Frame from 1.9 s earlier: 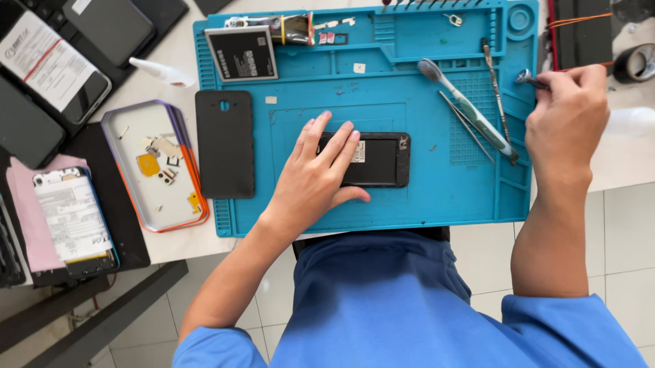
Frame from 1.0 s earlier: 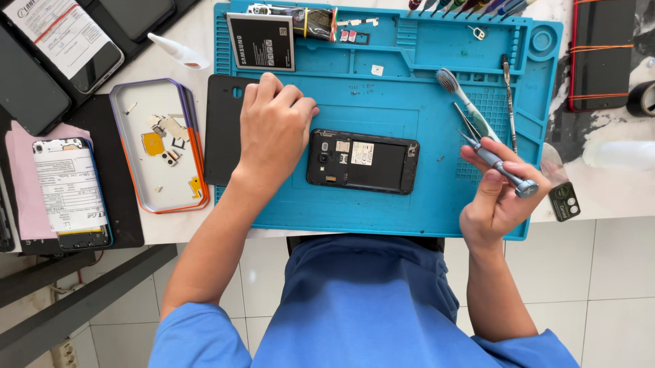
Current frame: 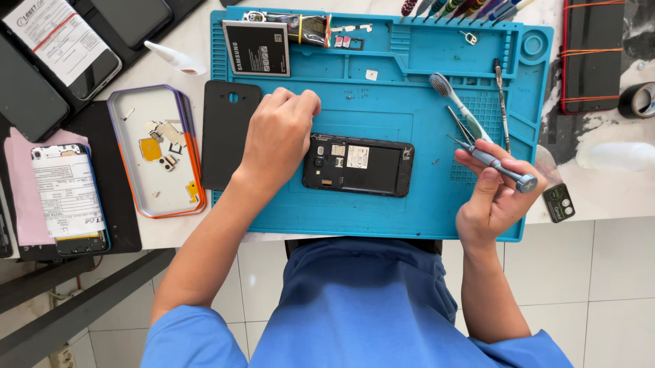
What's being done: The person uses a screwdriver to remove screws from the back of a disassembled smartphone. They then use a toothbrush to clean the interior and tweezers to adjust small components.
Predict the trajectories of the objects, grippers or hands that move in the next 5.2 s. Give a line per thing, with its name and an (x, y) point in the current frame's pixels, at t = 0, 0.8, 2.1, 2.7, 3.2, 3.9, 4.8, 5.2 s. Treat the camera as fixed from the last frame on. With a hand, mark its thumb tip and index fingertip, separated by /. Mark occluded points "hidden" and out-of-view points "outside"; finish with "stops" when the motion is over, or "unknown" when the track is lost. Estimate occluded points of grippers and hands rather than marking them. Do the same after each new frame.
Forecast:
blue-grey precision screwdriver: (495, 165) (495, 164) (467, 130) (455, 137) (453, 132) (452, 150) (446, 152) (438, 151)
left hand: (298, 110)/(310, 115) (389, 139)/(373, 135) (389, 133)/(381, 141) (394, 143)/(391, 144) (392, 137)/(387, 140) (393, 153)/(391, 155) stops
right hand: (494, 167)/(505, 167) (481, 161)/(528, 149) (455, 135)/(514, 124) (437, 147)/(502, 122) (443, 143)/(483, 114) (453, 158)/(467, 152) (440, 161)/(453, 152) (420, 156)/(440, 152)

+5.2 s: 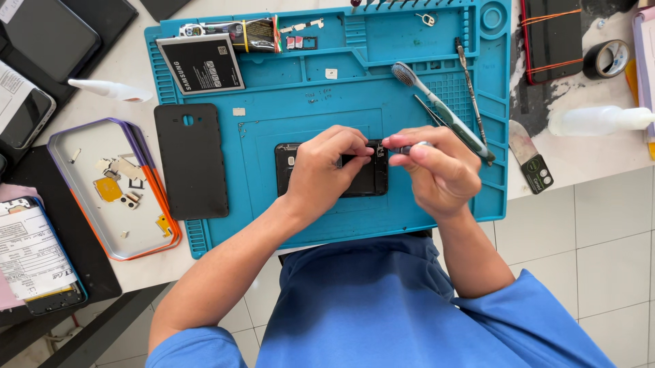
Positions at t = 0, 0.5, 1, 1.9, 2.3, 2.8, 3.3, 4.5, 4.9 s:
blue-grey precision screwdriver: (408, 150) (450, 147) (424, 143) (432, 151) (428, 154) (418, 169) (426, 169) (406, 161) (413, 158)
left hand: (367, 154)/(362, 156) (369, 156)/(357, 153) (370, 159)/(358, 145) (384, 178)/(380, 154) (383, 179)/(381, 152) (383, 178)/(380, 152) (309, 102)/(307, 103) (344, 119)/(344, 111) (348, 127)/(346, 112)
right hand: (392, 156)/(410, 152) (421, 152)/(497, 141) (398, 153)/(453, 139) (426, 161)/(462, 138) (415, 173)/(451, 147) (423, 177)/(424, 177) (429, 175)/(439, 177) (398, 178)/(414, 163) (411, 163)/(423, 154)

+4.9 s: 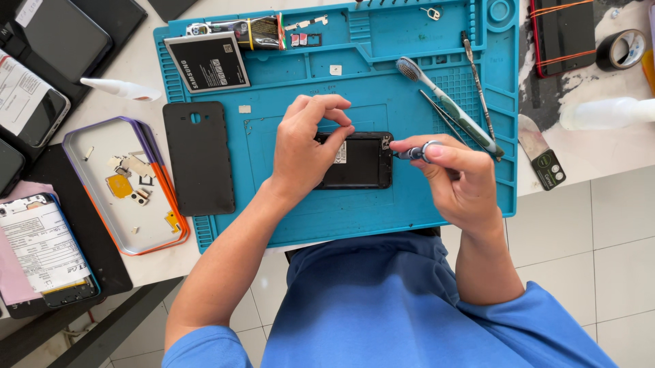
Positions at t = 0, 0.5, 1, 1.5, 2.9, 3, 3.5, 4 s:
blue-grey precision screwdriver: (416, 153) (420, 156) (463, 155) (436, 150) (430, 152) (426, 155) stops
left hand: (352, 124)/(349, 109) (352, 125)/(353, 113) (367, 137)/(362, 126) (376, 149)/(369, 129) (372, 147)/(366, 129) (372, 147)/(366, 129) (374, 150)/(364, 128) (377, 154)/(373, 142)
right hand: (415, 159)/(426, 149) (407, 165)/(432, 154) (439, 158)/(504, 152) (417, 156)/(473, 149) (409, 160)/(462, 156) (406, 162)/(455, 161) (410, 165)/(447, 160) (407, 167)/(446, 154)

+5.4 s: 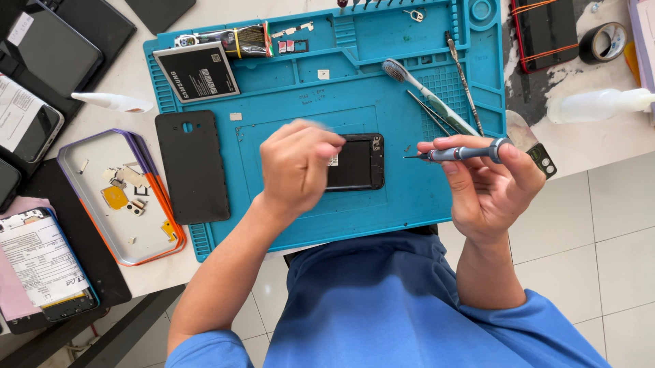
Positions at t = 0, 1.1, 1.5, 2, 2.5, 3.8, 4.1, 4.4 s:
blue-grey precision screwdriver: (458, 153) (404, 119) (400, 122) (391, 139) (397, 138) (382, 134) (399, 129) (424, 114)
black smartphone with its back removed: (331, 163) (314, 148) stops
left hand: (327, 142)/(340, 151) (351, 168)/(354, 127) (350, 167)/(355, 127) (351, 168)/(355, 128) (357, 174)/(356, 173) (246, 124)/(246, 125) (250, 126)/(249, 128) (245, 121)/(244, 121)
right hand: (450, 160)/(501, 152) (398, 134)/(432, 102) (392, 135)/(421, 103) (387, 158)/(403, 137) (393, 144)/(411, 137) (373, 145)/(393, 114) (387, 144)/(428, 106) (407, 129)/(461, 94)

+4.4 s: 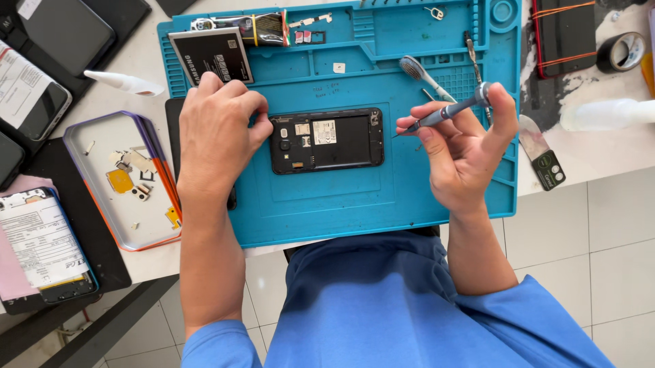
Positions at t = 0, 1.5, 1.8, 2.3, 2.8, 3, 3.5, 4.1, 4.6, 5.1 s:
blue-grey precision screwdriver: (446, 111) (430, 150) (414, 150) (420, 149) (412, 162) (416, 168) (422, 176) (399, 180) (394, 171) (407, 176)
black smartphone with its back removed: (326, 141) (328, 140) (327, 140) (327, 140) (328, 140) (328, 140) (326, 140) (321, 140) (326, 132) (338, 161)
left hand: (260, 110)/(258, 110) (378, 161)/(367, 155) (375, 170)/(368, 135) (362, 169)/(363, 129) (363, 168)/(361, 129) (362, 169)/(361, 130) (362, 171)/(362, 118) (242, 99)/(241, 98) (247, 118)/(248, 118) (253, 125)/(247, 129)
right hand: (426, 127)/(489, 92) (403, 174)/(468, 148) (411, 162)/(440, 136) (416, 160)/(440, 140) (413, 171)/(424, 161) (418, 178)/(427, 172) (412, 190)/(430, 181) (391, 178)/(402, 192) (394, 184)/(405, 178) (410, 182)/(412, 187)

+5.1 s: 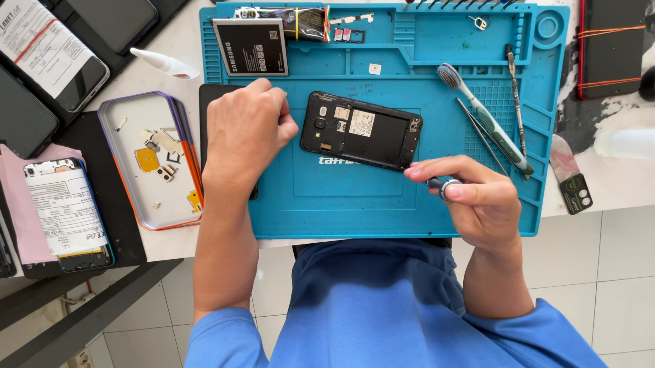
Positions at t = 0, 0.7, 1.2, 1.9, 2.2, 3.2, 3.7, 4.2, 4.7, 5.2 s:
blue-grey precision screwdriver: (438, 183) (448, 179) (449, 179) (460, 138) (454, 136) (430, 125) (420, 134) (413, 145) (394, 152) (408, 149)
left hand: (283, 117)/(277, 120) (283, 106)/(283, 106) (343, 114)/(351, 118) (381, 148)/(378, 127) (382, 151)/(376, 124) (347, 110)/(350, 102) (300, 77)/(299, 70) (275, 114)/(282, 118) (284, 115)/(283, 121) (347, 136)/(346, 140)
right hand: (439, 190)/(444, 195) (440, 188)/(467, 187) (447, 186)/(462, 187) (471, 142)/(518, 135) (461, 141)/(506, 132) (424, 136)/(455, 114) (417, 150)/(446, 133) (421, 153)/(435, 150) (393, 161)/(395, 162) (403, 147)/(406, 151)

